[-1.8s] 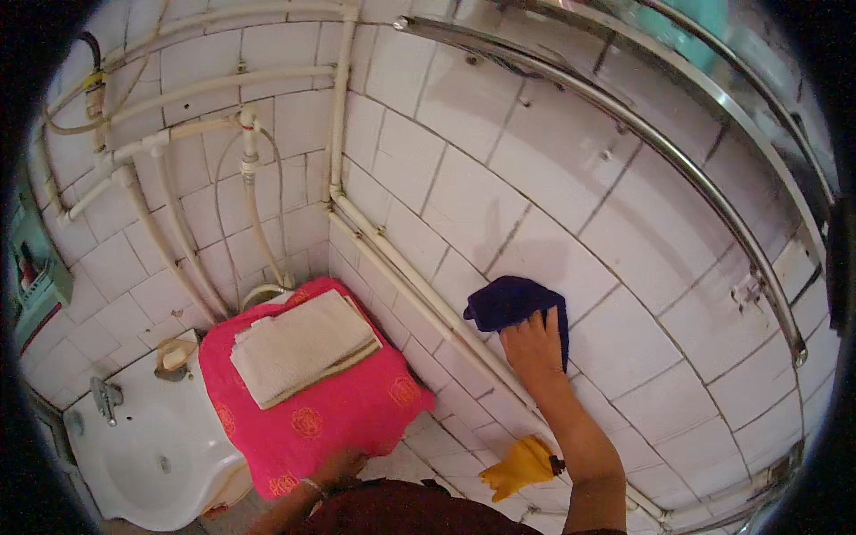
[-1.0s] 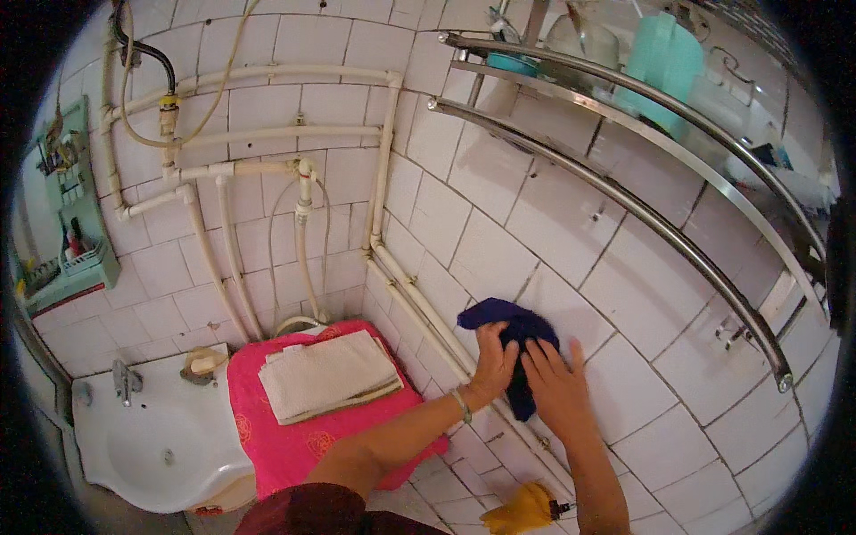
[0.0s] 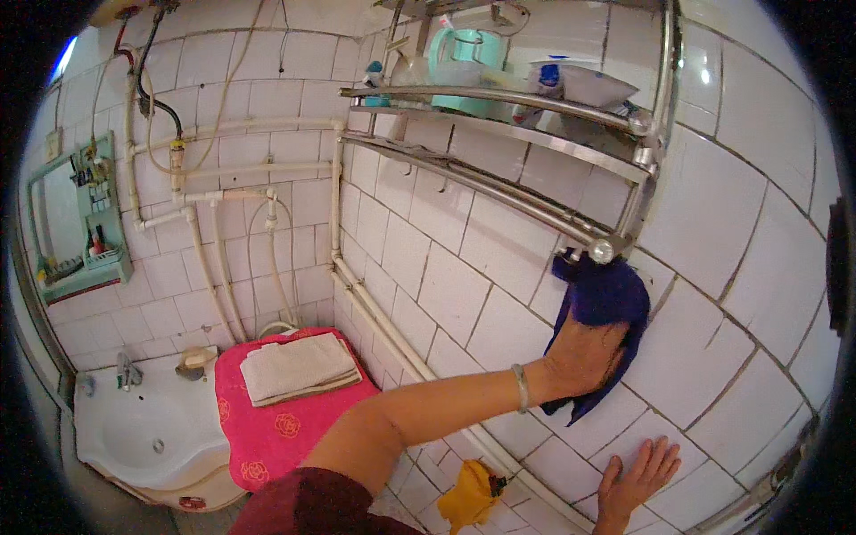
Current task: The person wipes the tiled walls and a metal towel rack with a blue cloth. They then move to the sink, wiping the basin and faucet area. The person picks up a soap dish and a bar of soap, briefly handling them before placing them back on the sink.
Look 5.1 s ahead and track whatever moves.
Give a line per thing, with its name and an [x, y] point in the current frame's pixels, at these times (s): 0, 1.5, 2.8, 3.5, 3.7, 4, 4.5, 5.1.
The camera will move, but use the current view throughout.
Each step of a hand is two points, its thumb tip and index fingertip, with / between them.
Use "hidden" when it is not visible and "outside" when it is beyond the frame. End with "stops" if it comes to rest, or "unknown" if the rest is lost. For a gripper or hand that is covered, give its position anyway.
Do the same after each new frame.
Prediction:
dark blue cloth: [602, 308] [387, 185] [450, 259] [661, 407] [649, 414] [592, 378] [500, 320] [425, 254]
left hand: [613, 344]/[623, 312] [395, 175]/[388, 156] [438, 249]/[446, 244] [641, 453]/[660, 426] [629, 442]/[648, 426] [573, 400]/[580, 392] [501, 338]/[515, 311] [433, 276]/[436, 249]
right hand: [626, 459]/[653, 441] [614, 435]/[654, 418] [615, 444]/[643, 427] [609, 479]/[660, 463] [616, 478]/[666, 462] [624, 456]/[661, 447] [626, 443]/[656, 431] [625, 441]/[658, 432]

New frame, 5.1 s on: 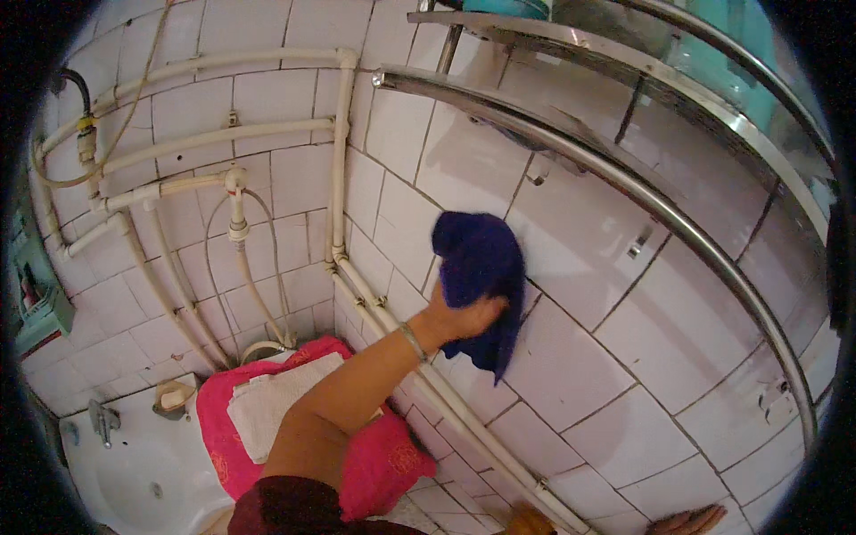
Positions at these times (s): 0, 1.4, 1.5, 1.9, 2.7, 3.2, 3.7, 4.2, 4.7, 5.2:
dark blue cloth: [481, 274] [476, 354] [491, 372] [589, 449] [718, 500] [640, 466] [534, 385] [415, 292] [362, 257] [398, 302]
left hand: [492, 306]/[500, 269] [483, 357]/[470, 335] [492, 377]/[486, 355] [600, 480]/[605, 467] [705, 516]/[714, 508] [642, 477]/[664, 451] [561, 404]/[556, 369] [435, 288]/[421, 266] [364, 241]/[361, 231] [402, 293]/[404, 280]
right hand: [691, 509]/[718, 503] [686, 512]/[712, 504] [682, 511]/[709, 502] outside outside outside [635, 530]/outside stops

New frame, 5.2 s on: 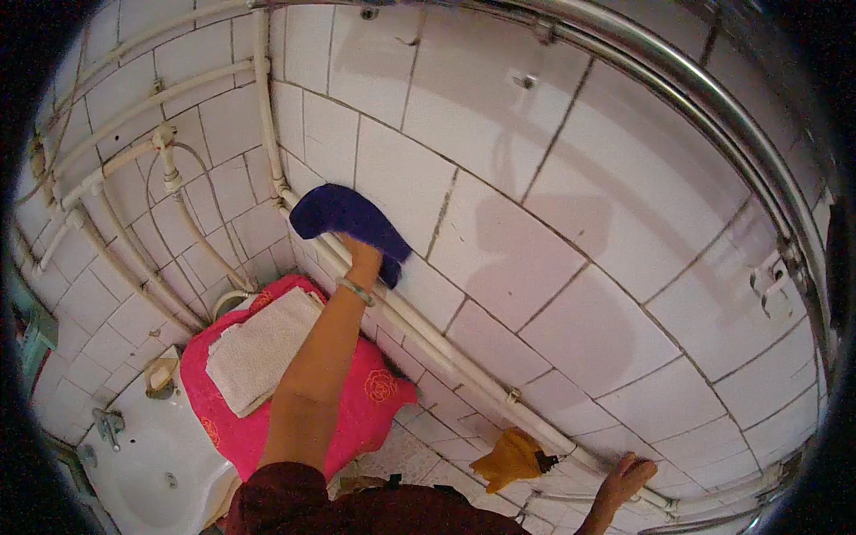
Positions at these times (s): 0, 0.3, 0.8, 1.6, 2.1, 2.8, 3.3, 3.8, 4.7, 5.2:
dark blue cloth: [348, 223] [383, 265] [460, 324] [541, 388] [675, 311] [589, 197] [437, 136] [336, 67] [363, 75] [308, 60]
left hand: [350, 213]/[352, 201] [390, 257]/[395, 242] [478, 337]/[467, 325] [577, 414]/[576, 409] [656, 276]/[703, 291] [626, 242]/[634, 181] [476, 160]/[468, 100] [363, 56]/[354, 30] [388, 72]/[380, 42] [320, 42]/[313, 34]
right hand: [632, 455]/[635, 464] [623, 454]/[631, 465] [615, 468]/[623, 469] [619, 485]/[624, 482] [623, 479]/[629, 476] [608, 442]/[628, 443] [600, 433]/[635, 435] stops

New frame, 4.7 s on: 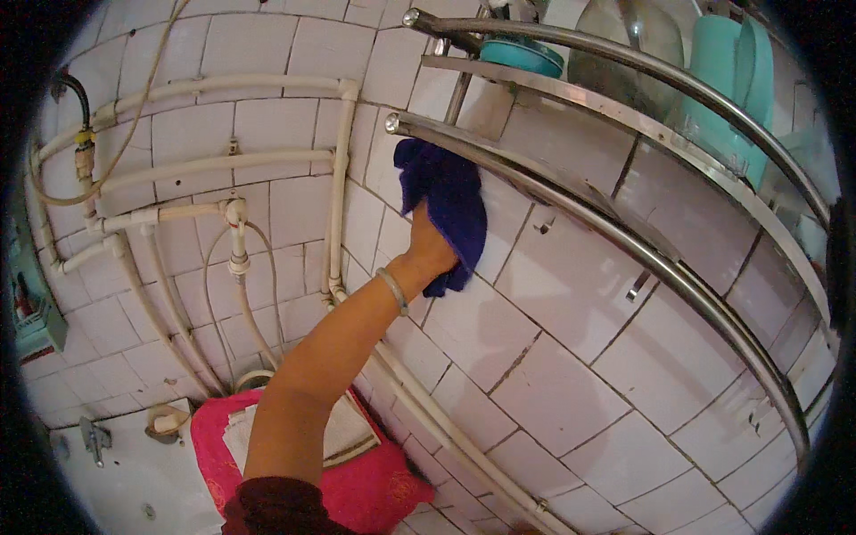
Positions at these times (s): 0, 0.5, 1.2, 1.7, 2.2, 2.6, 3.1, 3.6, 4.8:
dark blue cloth: [447, 203] [385, 164] [461, 302] [575, 411] [687, 501] outside outside [654, 527] [415, 326]
left hand: [471, 205]/[467, 172] [400, 149]/[392, 137] [497, 308]/[476, 277] [559, 405]/[593, 403] [676, 487]/[700, 491] outside/[713, 532] outside outside/[641, 533] [414, 324]/[414, 311]
right hand: [613, 534]/outside [612, 533]/[644, 534] outside outside outside outside outside outside [621, 520]/[654, 514]

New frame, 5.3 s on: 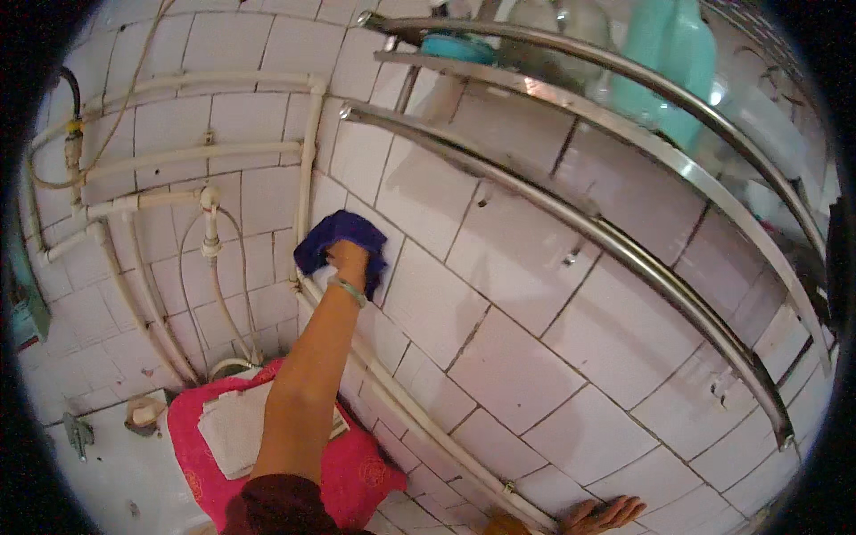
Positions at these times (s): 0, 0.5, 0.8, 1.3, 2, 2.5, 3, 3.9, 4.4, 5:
dark blue cloth: [344, 245] [470, 243] [532, 287] [617, 342] [650, 396] [705, 478] [731, 500] [774, 385] [778, 396] [640, 479]
left hand: [360, 225]/[349, 219] [473, 211]/[488, 190] [566, 267]/[555, 254] [664, 358]/[663, 340] [662, 439]/[668, 416] [704, 453]/[728, 455] [716, 523]/[724, 510] [776, 402]/[800, 363] [785, 408]/[800, 357] [636, 497]/[665, 472]
right hand: [593, 499]/[627, 495] [592, 503]/[622, 496] [590, 502]/[617, 495] [578, 515]/[601, 503] outside outside outside outside outside outside

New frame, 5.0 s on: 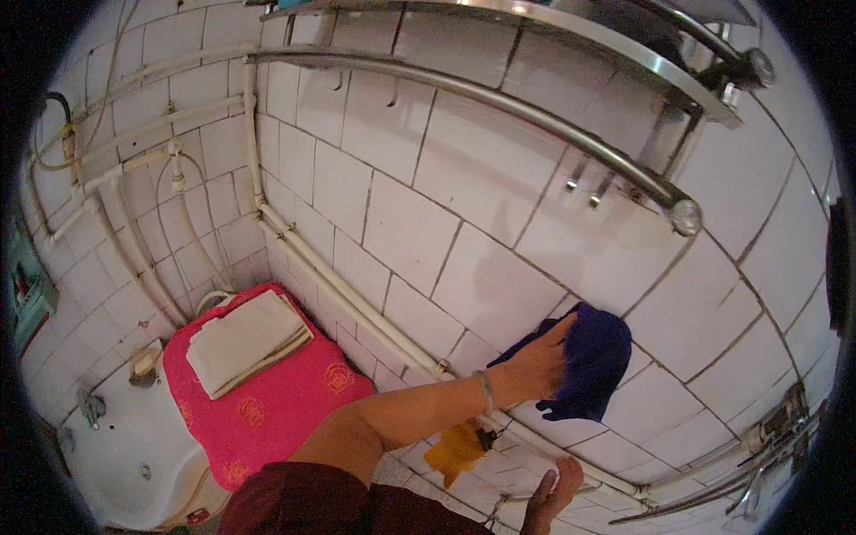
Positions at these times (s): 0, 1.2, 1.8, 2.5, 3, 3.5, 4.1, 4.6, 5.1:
dark blue cloth: [582, 360] [365, 226] [283, 226] [354, 313] [412, 358] [357, 314] [284, 269] [318, 274] [367, 325]
left hand: [581, 382]/[610, 353] [385, 234]/[374, 213] [290, 213]/[290, 200] [377, 325]/[377, 313] [437, 376]/[437, 359] [389, 335]/[376, 308] [305, 260]/[303, 250] [337, 279]/[335, 283] [381, 329]/[372, 320]
right hand: [553, 472]/[561, 462] [543, 385]/[569, 373] [546, 393]/[575, 379] [546, 389]/[569, 376] [544, 387]/[569, 374] [548, 389]/[573, 375] [547, 390]/[574, 376] [545, 390]/[573, 378] [537, 387]/[565, 374]

